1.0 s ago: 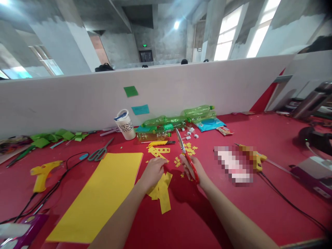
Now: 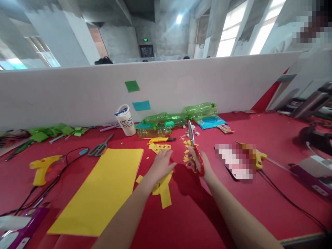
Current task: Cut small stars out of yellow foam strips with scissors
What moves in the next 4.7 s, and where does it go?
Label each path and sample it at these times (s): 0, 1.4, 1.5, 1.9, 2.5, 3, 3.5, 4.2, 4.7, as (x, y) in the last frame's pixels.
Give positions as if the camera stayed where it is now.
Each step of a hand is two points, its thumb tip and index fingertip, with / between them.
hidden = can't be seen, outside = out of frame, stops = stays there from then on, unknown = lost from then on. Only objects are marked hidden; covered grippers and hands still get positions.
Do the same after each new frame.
red-handled scissors: (195, 149) (181, 157) (183, 156) (180, 158) (178, 159) (173, 172) stops
wide yellow foam strip: (165, 192) (164, 162) (164, 161) (161, 165) (159, 167) (140, 156) (138, 156) (135, 154) (134, 153)
left hand: (176, 163)/(175, 152) (159, 161)/(157, 157) (162, 161)/(161, 161) (171, 168)/(170, 178) (166, 166)/(170, 176) (149, 157)/(153, 160) (150, 157)/(154, 160) (150, 156)/(154, 160) (150, 156)/(153, 162)
right hand: (189, 148)/(191, 156) (175, 165)/(181, 169) (177, 163)/(182, 170) (175, 165)/(180, 171) (174, 166)/(179, 170) (169, 181)/(178, 181) (168, 180)/(177, 183) (169, 177)/(174, 183) (169, 177)/(174, 184)

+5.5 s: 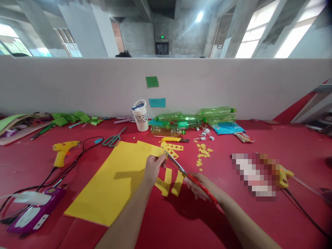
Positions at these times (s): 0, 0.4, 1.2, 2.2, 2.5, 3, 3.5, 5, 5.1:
wide yellow foam strip: (151, 149) (151, 149) (152, 149) (151, 163) (151, 163) (151, 163) (151, 164) (154, 140) (154, 140)
left hand: (165, 156)/(168, 162) (165, 156)/(167, 161) (165, 156)/(167, 161) (165, 156)/(168, 165) (165, 156)/(168, 165) (165, 156)/(168, 165) (165, 156)/(169, 165) (160, 153)/(162, 155) (160, 153)/(162, 155)

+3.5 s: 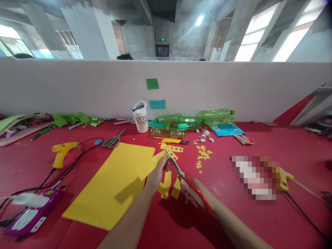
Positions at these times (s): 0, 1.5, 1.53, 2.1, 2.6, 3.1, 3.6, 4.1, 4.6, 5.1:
wide yellow foam strip: (151, 165) (154, 142) (154, 142) (155, 142) (155, 141) (159, 141) stops
left hand: (165, 158)/(168, 167) (160, 154)/(161, 157) (160, 154)/(161, 157) (160, 154)/(162, 157) (160, 154)/(162, 156) (161, 156)/(163, 157) (161, 157)/(163, 157) (161, 157)/(163, 158) (161, 157)/(161, 160) (161, 157)/(161, 160)

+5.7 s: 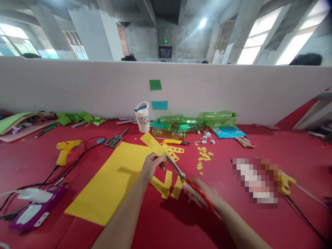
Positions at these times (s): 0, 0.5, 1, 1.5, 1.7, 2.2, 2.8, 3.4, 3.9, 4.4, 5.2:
wide yellow foam strip: (154, 145) (152, 145) (152, 146) (165, 140) (167, 141) (169, 142) (173, 147) (174, 149) (174, 150) (175, 152) (171, 144)

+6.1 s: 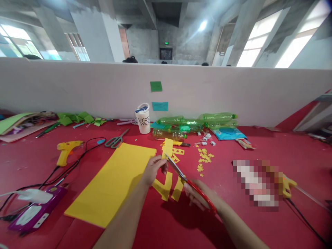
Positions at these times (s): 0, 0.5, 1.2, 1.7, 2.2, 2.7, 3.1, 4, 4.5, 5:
wide yellow foam strip: (168, 148) (168, 147) (173, 151) (174, 154) (179, 162) (178, 164) (177, 169) (173, 166) stops
left hand: (166, 159)/(168, 166) (166, 160)/(167, 167) (161, 156)/(161, 161) (160, 156)/(160, 160) (162, 157)/(163, 163) (163, 157)/(165, 162) (162, 158)/(164, 163) stops

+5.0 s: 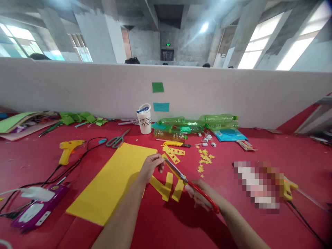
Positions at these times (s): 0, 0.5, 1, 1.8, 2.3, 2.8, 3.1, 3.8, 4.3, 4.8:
wide yellow foam strip: (173, 169) (178, 166) (180, 158) (179, 158) (179, 158) (168, 164) (164, 166) (166, 164) (165, 156) (165, 156)

